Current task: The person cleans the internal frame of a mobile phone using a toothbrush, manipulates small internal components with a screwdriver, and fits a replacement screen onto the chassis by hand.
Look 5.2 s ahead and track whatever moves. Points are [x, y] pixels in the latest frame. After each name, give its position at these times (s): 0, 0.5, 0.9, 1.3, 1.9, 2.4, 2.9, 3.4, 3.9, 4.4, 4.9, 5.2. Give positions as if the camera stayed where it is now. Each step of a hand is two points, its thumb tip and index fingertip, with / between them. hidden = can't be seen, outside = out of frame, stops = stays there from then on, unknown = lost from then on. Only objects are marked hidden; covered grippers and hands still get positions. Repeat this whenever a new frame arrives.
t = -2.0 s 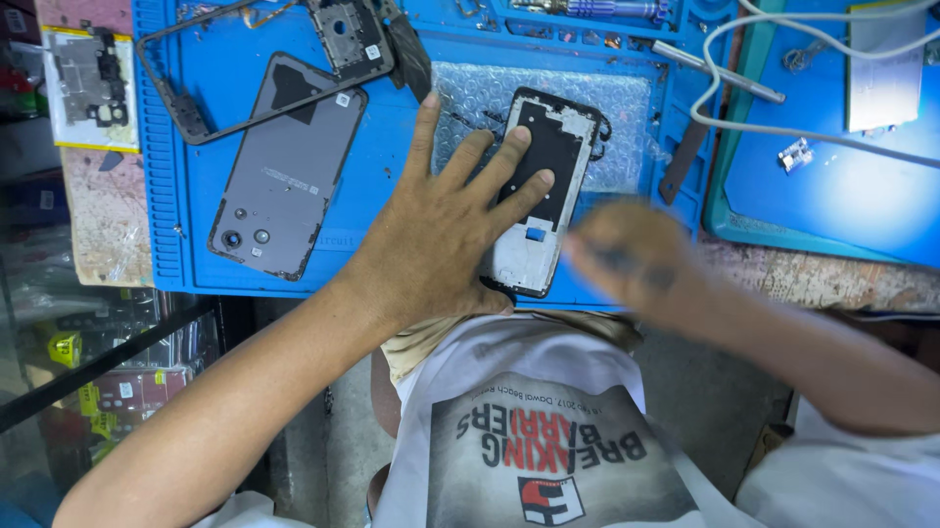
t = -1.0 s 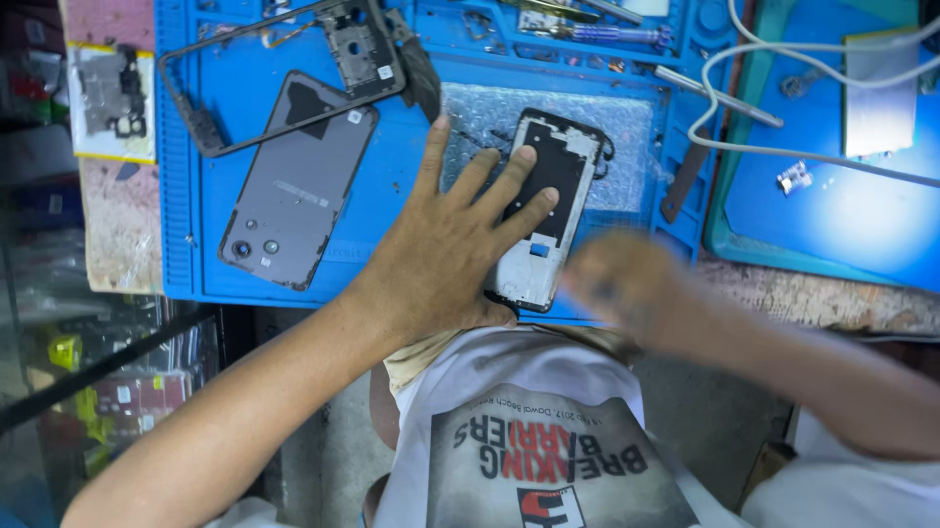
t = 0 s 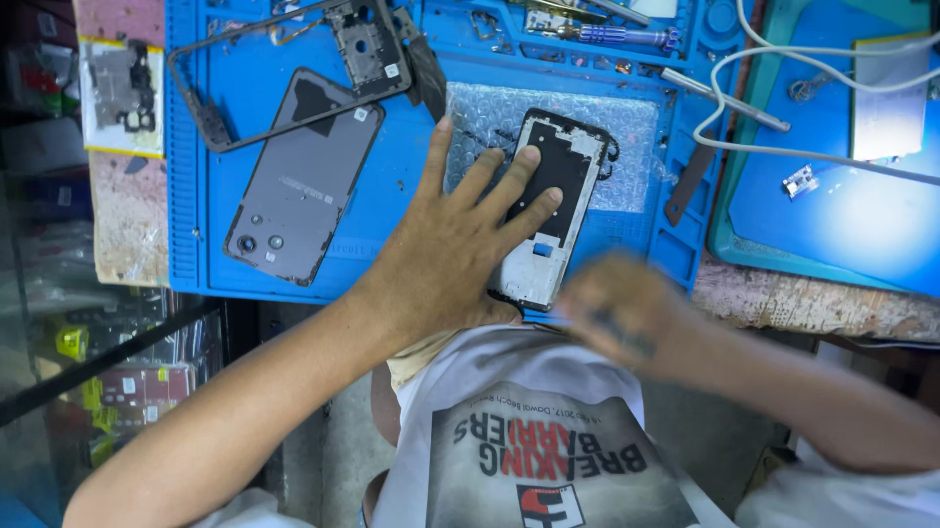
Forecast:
phone chassis with black and silver inner plate: [548, 208] [575, 191] [562, 183] [531, 226] [501, 227] [515, 232] [498, 211] [501, 227] [490, 224] [448, 201] [447, 218] [449, 172]
dark-handled scraper tool: [614, 329] [711, 278] [630, 266] [592, 271] [583, 303] [602, 261] [687, 221] [621, 122] [617, 297] [605, 285] [626, 164] [662, 120]
left hand: [518, 330]/[554, 196] [578, 254]/[526, 116] [559, 202]/[547, 159] [539, 287]/[560, 199] [452, 265]/[560, 205] [482, 287]/[574, 207] [436, 207]/[541, 182] [469, 182]/[538, 196] [475, 203]/[507, 182] [448, 211]/[471, 158] [425, 235]/[465, 163] [339, 161]/[479, 102]
right hand: [575, 296]/[581, 286] [669, 269]/[653, 266] [590, 279]/[597, 249] [578, 256]/[585, 244] [594, 242]/[605, 240] [581, 245]/[595, 237] [625, 200]/[630, 179] [563, 142]/[569, 128] [559, 293]/[564, 280] [553, 266]/[557, 256] [597, 206]/[607, 221] [633, 156]/[664, 164]

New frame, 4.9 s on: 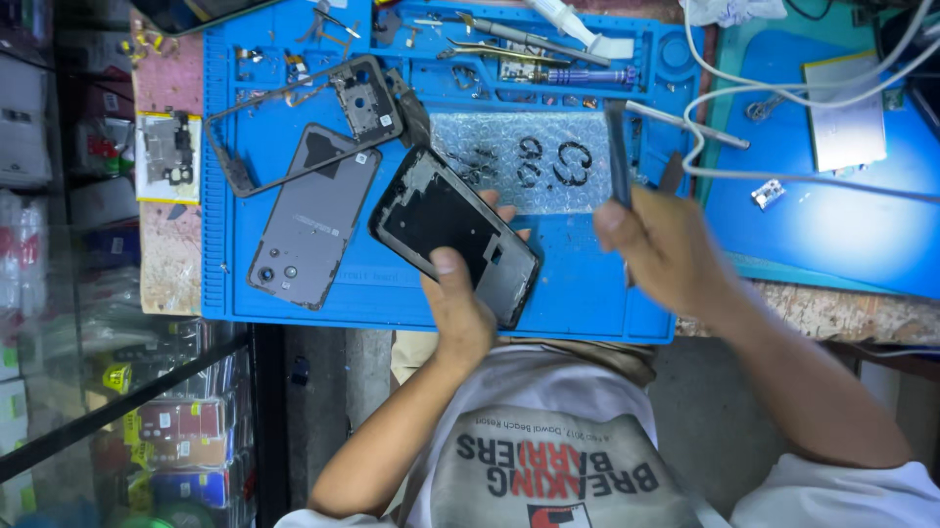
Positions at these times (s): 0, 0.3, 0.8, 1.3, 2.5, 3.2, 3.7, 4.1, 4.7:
phone chassis with black and silver inner plate: [455, 236] [454, 197] [377, 181] [510, 196] [565, 207] [550, 200] [576, 194] [575, 188] [549, 201]
dark-handled scraper tool: [620, 183] [645, 141] [647, 178] outside hidden hidden hidden hidden hidden
left hand: [433, 249]/[472, 190] [362, 191]/[478, 137] [321, 205]/[386, 119] [506, 191]/[526, 170] [525, 266]/[477, 155] [509, 257]/[474, 164] [566, 251]/[546, 170] [530, 249]/[509, 160] [591, 282]/[585, 208]
right hand: [595, 223]/[609, 237] [621, 174]/[653, 180] [655, 210]/[658, 165] [703, 31]/outside outside outside outside unknown

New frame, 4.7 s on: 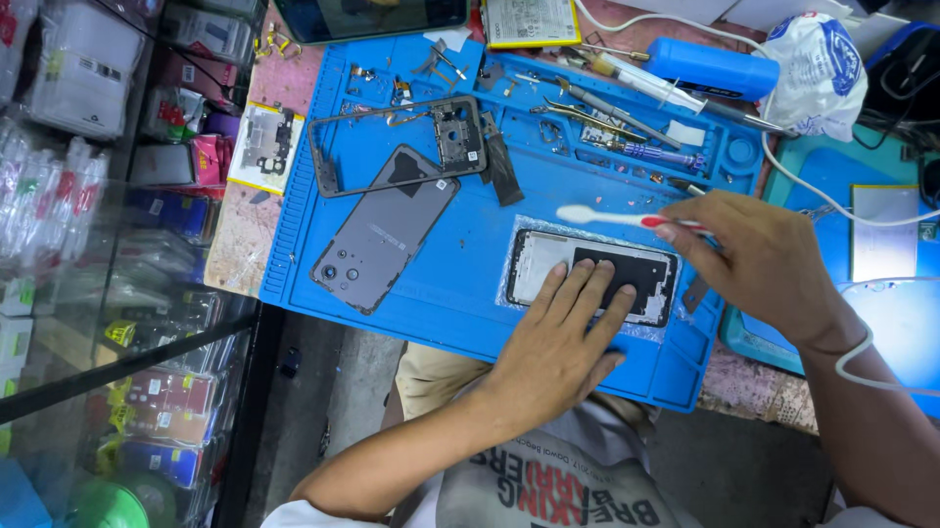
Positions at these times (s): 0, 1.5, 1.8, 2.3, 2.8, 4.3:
phone chassis with black and silver inner plate: [592, 276] [603, 269] [606, 271] [610, 276] [612, 269] [544, 303]
white and red toothbrush: [639, 220] [768, 301] [658, 273] [660, 275] [676, 332] [601, 355]
left hand: [619, 361]/[626, 291] [654, 379]/[637, 282] [651, 374]/[640, 284] [540, 316]/[540, 208] [533, 316]/[543, 201] [540, 371]/[473, 286]
right hand: [659, 239]/[663, 226] [786, 320]/[796, 310] [710, 322]/[697, 280] [687, 318]/[677, 283] [707, 374]/[695, 339] [640, 368]/[635, 330]

